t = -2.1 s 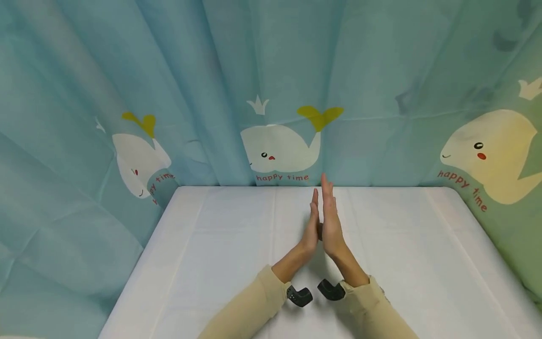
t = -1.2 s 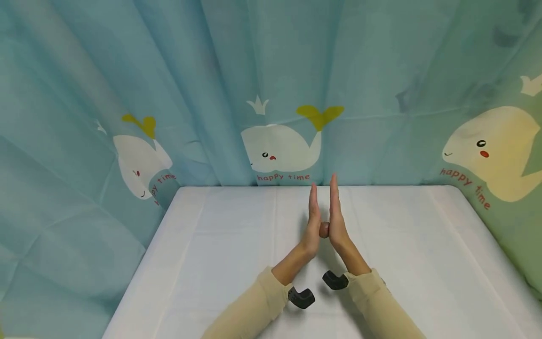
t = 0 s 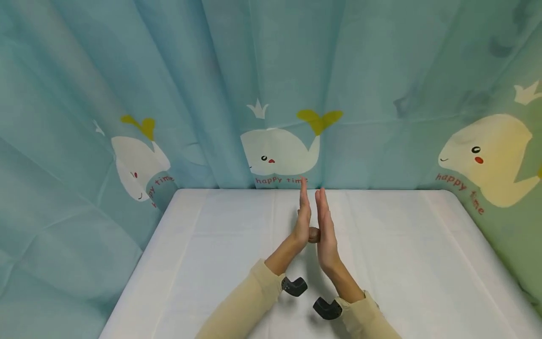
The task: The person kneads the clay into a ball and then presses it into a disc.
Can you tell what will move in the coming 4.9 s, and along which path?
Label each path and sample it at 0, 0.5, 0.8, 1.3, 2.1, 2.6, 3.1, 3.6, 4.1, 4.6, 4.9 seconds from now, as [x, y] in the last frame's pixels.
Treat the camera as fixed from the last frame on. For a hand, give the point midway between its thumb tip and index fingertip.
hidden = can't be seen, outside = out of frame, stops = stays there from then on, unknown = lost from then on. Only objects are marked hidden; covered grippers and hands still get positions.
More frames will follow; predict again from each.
brown clay ball: [314, 235] [321, 232] [321, 233] [318, 232] [316, 234] [325, 233] [316, 234] [317, 233] [325, 231] stops
left hand: [305, 186] [308, 186] [311, 189] [305, 185] [305, 184] [312, 199] [309, 189] [308, 182] [312, 198] stops
right hand: [328, 197] [330, 195] [328, 193] [328, 196] [323, 199] [337, 183] [325, 197] [329, 200] [341, 182] [334, 189] [338, 186]

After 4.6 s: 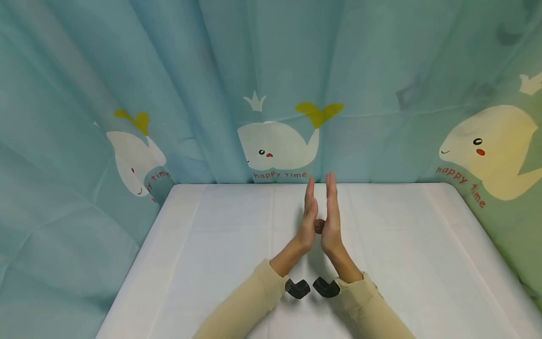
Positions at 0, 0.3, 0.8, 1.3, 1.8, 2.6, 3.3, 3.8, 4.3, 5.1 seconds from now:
right hand: [333, 184] [338, 181] [331, 186] [324, 194] [329, 192] [327, 198] [325, 197] [335, 187] [337, 182] [334, 195]

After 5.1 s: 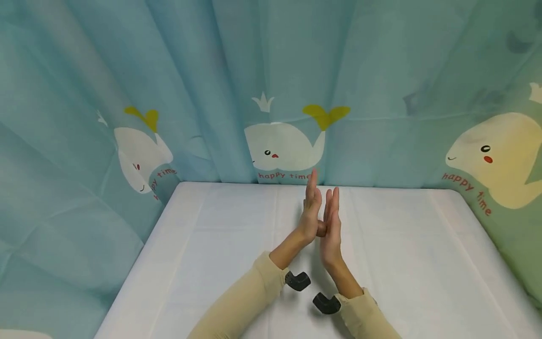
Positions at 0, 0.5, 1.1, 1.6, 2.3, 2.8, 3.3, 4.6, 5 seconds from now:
brown clay ball: [321, 229] [322, 228] [322, 228] [330, 225] [330, 224] [326, 225] [330, 227] [334, 226] [326, 228]
left hand: [317, 180] [310, 183] [310, 181] [320, 190] [319, 188] [317, 187] [323, 191] [320, 189] [317, 185]
right hand: [339, 197] [336, 193] [336, 194] [343, 180] [345, 182] [341, 184] [348, 180] [351, 181] [342, 191]

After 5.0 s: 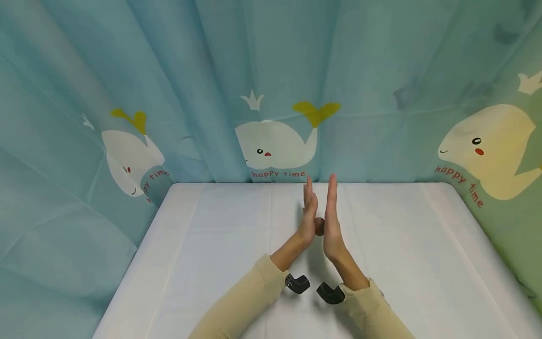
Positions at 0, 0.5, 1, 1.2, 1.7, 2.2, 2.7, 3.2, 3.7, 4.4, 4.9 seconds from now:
left hand: [309, 184] [308, 183] [307, 183] [312, 190] [310, 186] [310, 184] [310, 179] [311, 184] [308, 191] [316, 190] [316, 193]

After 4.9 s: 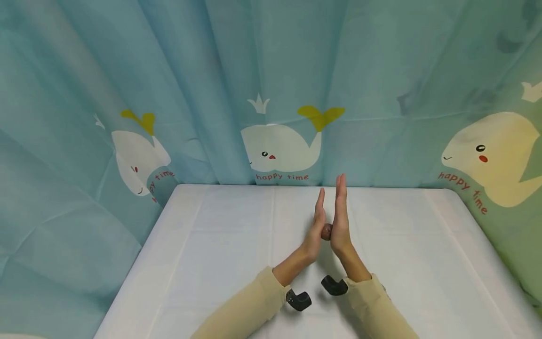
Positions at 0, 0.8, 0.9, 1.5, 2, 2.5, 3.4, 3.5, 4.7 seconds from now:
brown clay ball: [327, 232] [326, 226] [320, 227] [318, 224] [335, 218] hidden hidden hidden hidden
left hand: [319, 196] [313, 191] [309, 189] [308, 186] [302, 189] [284, 196] [258, 191] [253, 191] [239, 185]
right hand: [341, 187] [338, 184] [333, 189] [337, 190] [350, 184] [349, 192] [352, 211] [350, 212] [344, 211]

